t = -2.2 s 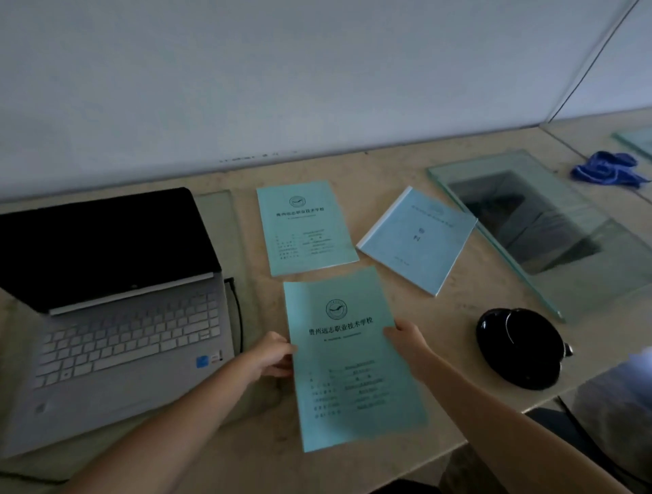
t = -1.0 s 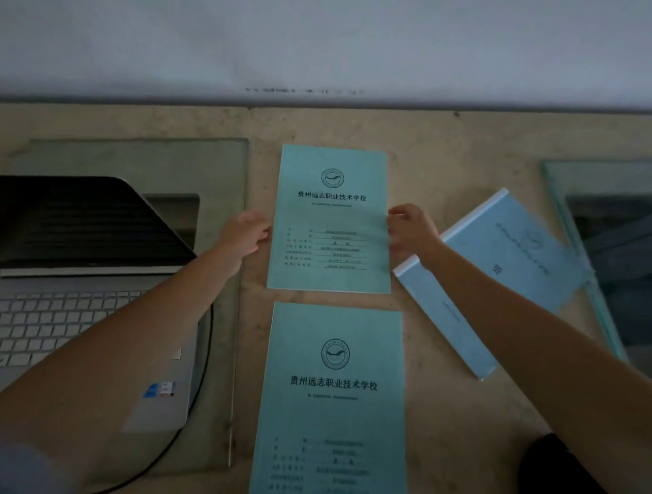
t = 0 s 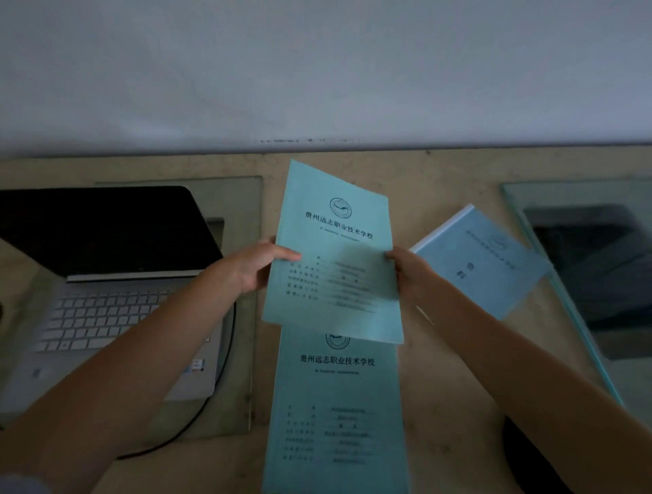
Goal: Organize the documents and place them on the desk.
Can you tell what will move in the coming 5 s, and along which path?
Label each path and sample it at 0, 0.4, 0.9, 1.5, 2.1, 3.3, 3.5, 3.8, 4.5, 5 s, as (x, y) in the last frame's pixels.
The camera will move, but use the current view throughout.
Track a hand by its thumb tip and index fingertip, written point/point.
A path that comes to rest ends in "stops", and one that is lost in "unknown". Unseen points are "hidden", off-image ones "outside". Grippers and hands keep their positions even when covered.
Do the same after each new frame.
green booklet: (335, 256) (343, 331) (340, 383) (337, 383) (334, 381) (307, 399) (307, 399) (307, 399) (307, 399) hidden
blue booklet with white spine: (471, 269) (471, 269) (471, 269) (471, 269) (471, 269) (460, 274) (449, 267) (444, 264) (403, 310) (340, 379)
left hand: (300, 261)/(309, 250) (290, 326)/(296, 315) (282, 381)/(282, 371) (281, 377)/(278, 367) (282, 367)/(282, 370) (416, 250)/(405, 245) (421, 244)/(410, 246) (429, 236)/(427, 243) (385, 307)/(383, 297) (297, 372)/(289, 355)
right hand: (381, 258)/(375, 256) (395, 322)/(392, 310) (396, 377)/(391, 362) (402, 370)/(392, 360) (397, 368)/(386, 365) (531, 290)/(523, 288) (517, 278)/(511, 270) (502, 279)/(488, 263) (456, 306)/(455, 304) (406, 364)/(390, 346)

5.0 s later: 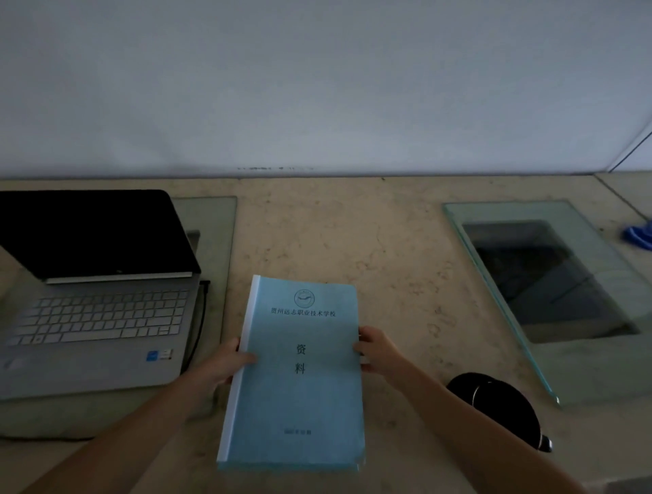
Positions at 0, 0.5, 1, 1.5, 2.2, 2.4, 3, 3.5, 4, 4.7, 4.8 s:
blue booklet with white spine: (298, 368) (297, 374) (299, 377) (301, 378) (304, 352) (300, 313) (297, 283) (300, 282) (302, 287) (304, 299) (303, 306)
left hand: (258, 358)/(252, 347) (248, 368)/(248, 353) (252, 362)/(255, 353) (255, 348)/(255, 346) (267, 310)/(268, 295) (258, 278)/(262, 260) (235, 276)/(232, 253) (235, 292)/(239, 268) (235, 314)/(239, 294) (237, 305)/(244, 310) (238, 313)/(246, 319)
right hand: (356, 348)/(343, 334) (351, 347)/(336, 340) (348, 341)/(339, 342) (345, 342)/(340, 339) (343, 310)/(345, 306) (347, 278)/(351, 272) (332, 257)/(335, 247) (342, 281)/(335, 263) (338, 298)/(334, 287) (339, 295)/(329, 289) (338, 306)/(326, 300)

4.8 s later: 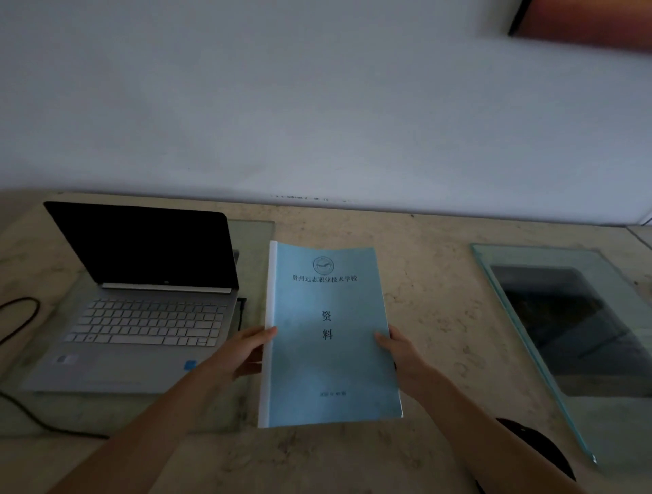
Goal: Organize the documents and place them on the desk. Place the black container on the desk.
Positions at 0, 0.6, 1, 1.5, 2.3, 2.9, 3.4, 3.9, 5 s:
blue booklet with white spine: (328, 332) (319, 321) (317, 287) (313, 251) (311, 235) (317, 228) stops
black cup-shaped container with saucer: (528, 458) (528, 458) (528, 458) (528, 458) (528, 458) (528, 458) (528, 458) outside outside
left hand: (279, 331)/(284, 337) (278, 310)/(279, 314) (283, 261)/(283, 263) (288, 220)/(288, 224) (297, 210)/(289, 196) (406, 267)/(402, 242) (524, 415)/(519, 398) (501, 448)/(505, 437) (263, 456)/(264, 434)
right hand: (371, 334)/(359, 327) (360, 320)/(353, 315) (349, 267)/(344, 268) (340, 231)/(334, 232) (348, 240)/(356, 225) (477, 302)/(496, 277) (586, 469)/(605, 453) (546, 485)/(565, 485) (311, 445)/(321, 425)

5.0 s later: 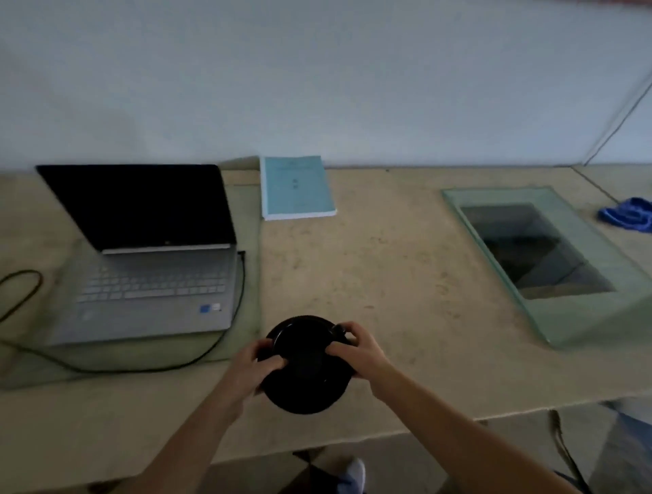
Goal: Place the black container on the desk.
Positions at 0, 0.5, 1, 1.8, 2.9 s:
black cup-shaped container with saucer: (305, 364) outside outside outside (17, 169)
left hand: (285, 360)/(283, 346) outside outside outside (8, 163)/(10, 169)
right hand: (325, 346)/(331, 333) (9, 455)/(34, 421) outside outside (43, 161)/(54, 168)

